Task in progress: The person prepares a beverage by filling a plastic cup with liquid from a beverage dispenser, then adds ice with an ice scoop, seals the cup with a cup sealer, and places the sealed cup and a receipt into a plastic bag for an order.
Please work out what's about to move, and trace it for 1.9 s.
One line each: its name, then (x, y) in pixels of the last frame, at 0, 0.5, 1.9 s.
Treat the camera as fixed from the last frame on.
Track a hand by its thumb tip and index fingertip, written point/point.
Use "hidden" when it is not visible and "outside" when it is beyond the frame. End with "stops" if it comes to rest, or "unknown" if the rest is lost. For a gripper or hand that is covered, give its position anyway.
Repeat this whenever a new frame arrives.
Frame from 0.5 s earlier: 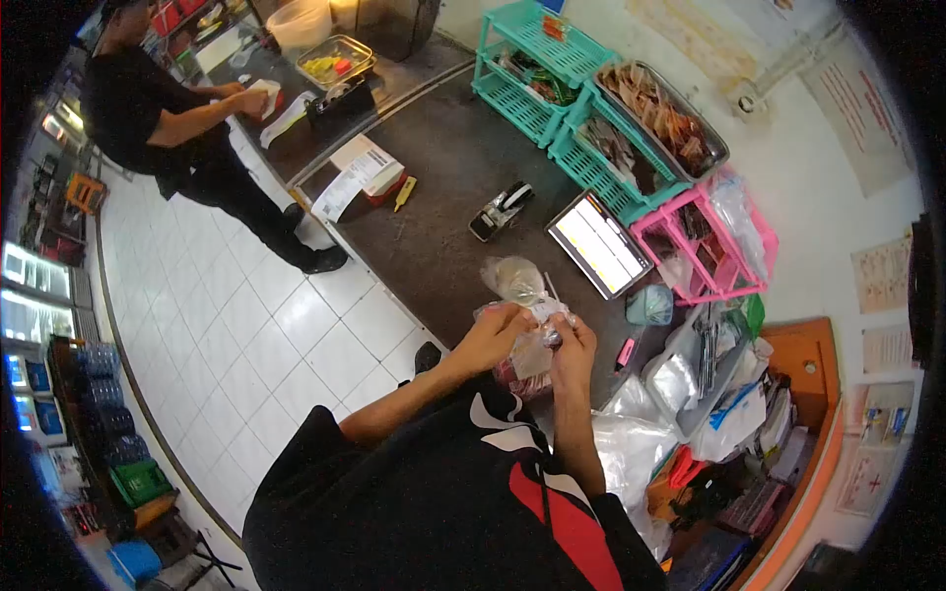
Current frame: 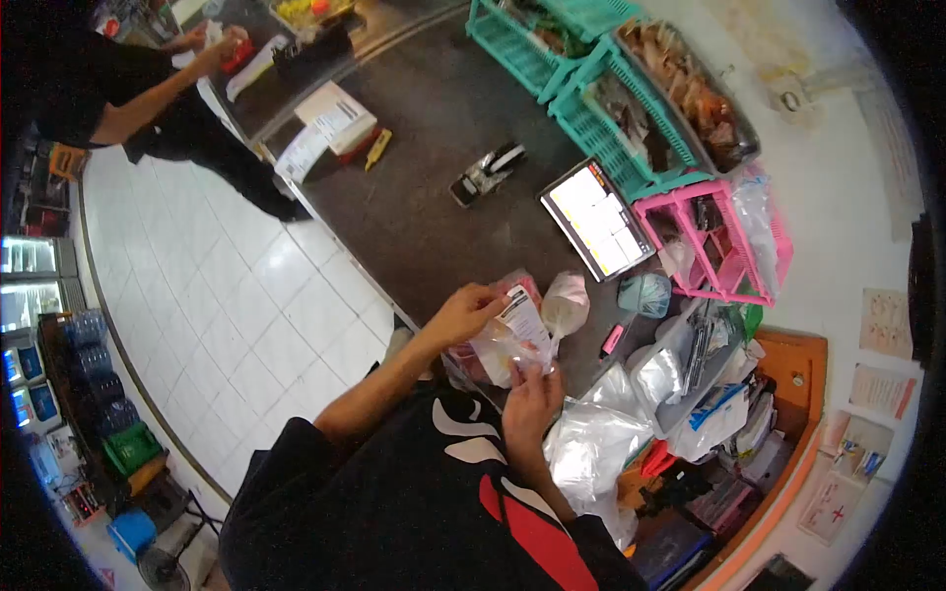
small clear plastic bag with white receipt: (517, 334) (511, 341) (534, 365)
tied plastic pouch of greenish liquid: (565, 304) (563, 356) (563, 356)
plastic bag of red food: (495, 322) (512, 311) (546, 334)
left hand: (506, 309)/(496, 303) (498, 318)/(495, 303) (514, 389)/(512, 376)
right hand: (539, 365)/(542, 347) (496, 413)/(500, 387) (488, 409)/(490, 390)

